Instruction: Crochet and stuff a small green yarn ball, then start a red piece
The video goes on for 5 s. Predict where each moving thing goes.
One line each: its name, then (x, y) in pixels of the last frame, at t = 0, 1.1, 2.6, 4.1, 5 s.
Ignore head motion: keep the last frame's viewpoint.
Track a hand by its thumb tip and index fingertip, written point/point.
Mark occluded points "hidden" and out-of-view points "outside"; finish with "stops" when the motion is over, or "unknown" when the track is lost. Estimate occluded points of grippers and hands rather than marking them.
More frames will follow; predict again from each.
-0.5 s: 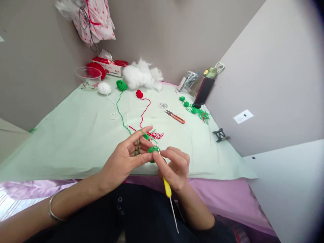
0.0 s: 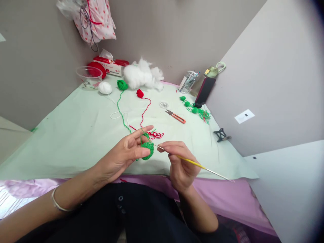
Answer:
small green crocheted ball: (147, 151) (154, 152) (149, 154) (145, 154) (152, 156)
yellow-handled crochet hook: (190, 161) (188, 150) (176, 177) (188, 146) (185, 148)
left hand: (154, 148)/(153, 127) (155, 148)/(159, 128) (151, 147)/(156, 134) (149, 141)/(160, 138) (152, 156)/(159, 132)
right hand: (171, 153)/(165, 149) (172, 148)/(166, 146) (160, 159)/(153, 153) (175, 147)/(169, 147) (172, 150)/(165, 149)

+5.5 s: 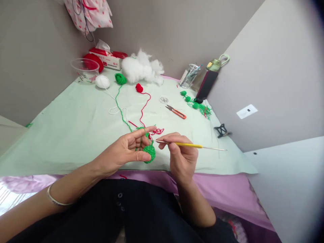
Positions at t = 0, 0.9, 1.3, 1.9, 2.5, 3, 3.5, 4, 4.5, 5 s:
small green crocheted ball: (149, 154) (149, 148) (149, 153) (147, 149) (150, 152) (149, 154) (148, 145) (150, 145) (146, 142) (149, 145)
yellow-handled crochet hook: (188, 145) (192, 149) (182, 155) (180, 171) (181, 154) (180, 153) (179, 152) (177, 142) (179, 150) (163, 168)
left hand: (152, 156)/(156, 128) (151, 147)/(154, 140) (155, 158)/(153, 120) (154, 156)/(154, 114) (155, 159)/(151, 116) (154, 160)/(155, 119) (155, 149)/(152, 115) (153, 148)/(149, 117) (154, 147)/(146, 112) (155, 148)/(147, 114)
right hand: (170, 143)/(163, 141) (173, 144)/(167, 141) (161, 151)/(156, 148) (159, 161)/(155, 157) (161, 151)/(157, 148) (159, 148)/(154, 145) (160, 146)/(156, 144) (162, 138)/(157, 137) (161, 150)/(158, 146) (156, 148)/(152, 141)

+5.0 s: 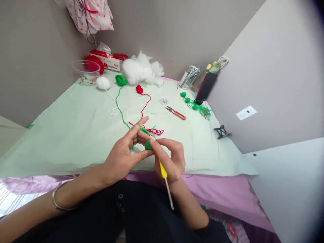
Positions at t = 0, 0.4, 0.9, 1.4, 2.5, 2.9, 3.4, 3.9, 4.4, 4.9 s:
yellow-handled crochet hook: (163, 169) (180, 154) (188, 141) (183, 147) (189, 143) (189, 145) (159, 161) (178, 148) (174, 148) (174, 143)
left hand: (155, 149)/(147, 116) (155, 148)/(147, 119) (147, 141)/(155, 125) (152, 139)/(154, 123) (153, 138)/(156, 126) (154, 136)/(157, 128) (155, 135)/(157, 127) (155, 135)/(157, 126) (155, 132)/(155, 121) (158, 127)/(156, 114)
right hand: (156, 149)/(152, 142) (162, 145)/(158, 140) (179, 138)/(173, 138) (168, 141)/(160, 138) (176, 139)/(169, 138) (170, 140)/(164, 136) (155, 144)/(149, 139) (163, 139)/(159, 134) (157, 138)/(151, 131) (160, 132)/(154, 126)

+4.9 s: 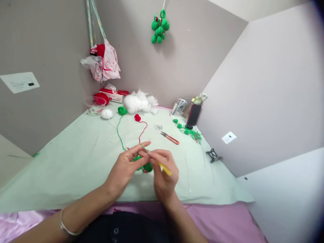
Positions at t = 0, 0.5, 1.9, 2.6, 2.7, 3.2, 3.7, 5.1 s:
small green crocheted ball: (147, 167) (147, 165) (147, 144) (138, 138) (136, 137) (135, 122) (129, 122) (134, 136)
yellow-handled crochet hook: (165, 169) (180, 150) (172, 125) (154, 128) (154, 127) (134, 121) (113, 116) (128, 130)
orange thread snips: (170, 138) (170, 138) (170, 138) (170, 138) (170, 138) (167, 134) (160, 133) (144, 143)
left hand: (152, 155)/(151, 142) (153, 153)/(156, 145) (155, 135)/(158, 129) (145, 128)/(144, 134) (145, 127)/(144, 133) (135, 118)/(134, 122) (127, 111)/(125, 120) (136, 126)/(133, 132)
right hand: (154, 158)/(149, 154) (173, 148)/(168, 149) (166, 124)/(162, 127) (146, 128)/(143, 129) (145, 128)/(143, 128) (164, 132)/(165, 128) (159, 128)/(156, 136) (138, 146)/(141, 152)

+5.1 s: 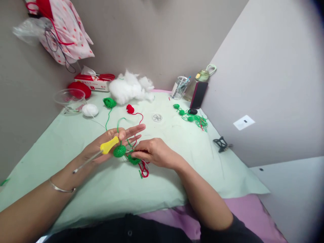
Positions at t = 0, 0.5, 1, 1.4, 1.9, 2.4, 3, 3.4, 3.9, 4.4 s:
small green crocheted ball: (119, 151) (132, 158) (129, 160) (127, 160) (124, 160) (142, 149) (144, 156) (140, 156) (144, 153) (143, 156)
yellow-handled crochet hook: (109, 145) (164, 147) (194, 124) (152, 144) (174, 142) (188, 133) (185, 133) (180, 140) (177, 132) (175, 132)
orange thread snips: (138, 153) (154, 161) stops
left hand: (119, 137)/(119, 144) (152, 140)/(147, 146) (148, 149)/(147, 146) (146, 147)/(143, 151) (142, 149)/(135, 156) (145, 152)/(150, 140) (147, 154)/(155, 154) (147, 156)/(148, 160) (146, 153)/(154, 150) (145, 153)/(153, 153)
right hand: (131, 156)/(137, 160) (147, 149)/(144, 131) (189, 119)/(183, 116) (143, 150)/(143, 159) (156, 148)/(150, 150) (172, 136)/(167, 138) (168, 134)/(164, 136) (159, 143)/(153, 149) (160, 134)/(155, 137) (159, 133)/(155, 137)

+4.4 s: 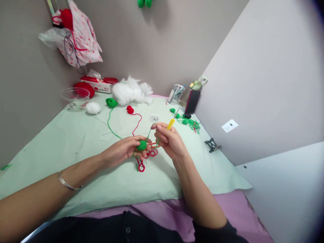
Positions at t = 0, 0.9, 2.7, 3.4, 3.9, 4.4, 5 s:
small green crocheted ball: (142, 146) (143, 145) (140, 140) (141, 141) (136, 144) (135, 141) (171, 114)
yellow-handled crochet hook: (170, 125) (168, 124) hidden hidden (153, 129) (153, 136) (178, 118)
left hand: (144, 144)/(150, 144) (147, 144)/(152, 144) (140, 140)/(145, 138) (140, 140)/(146, 140) (142, 143)/(143, 145) (139, 142)/(142, 143) (127, 123)/(134, 126)

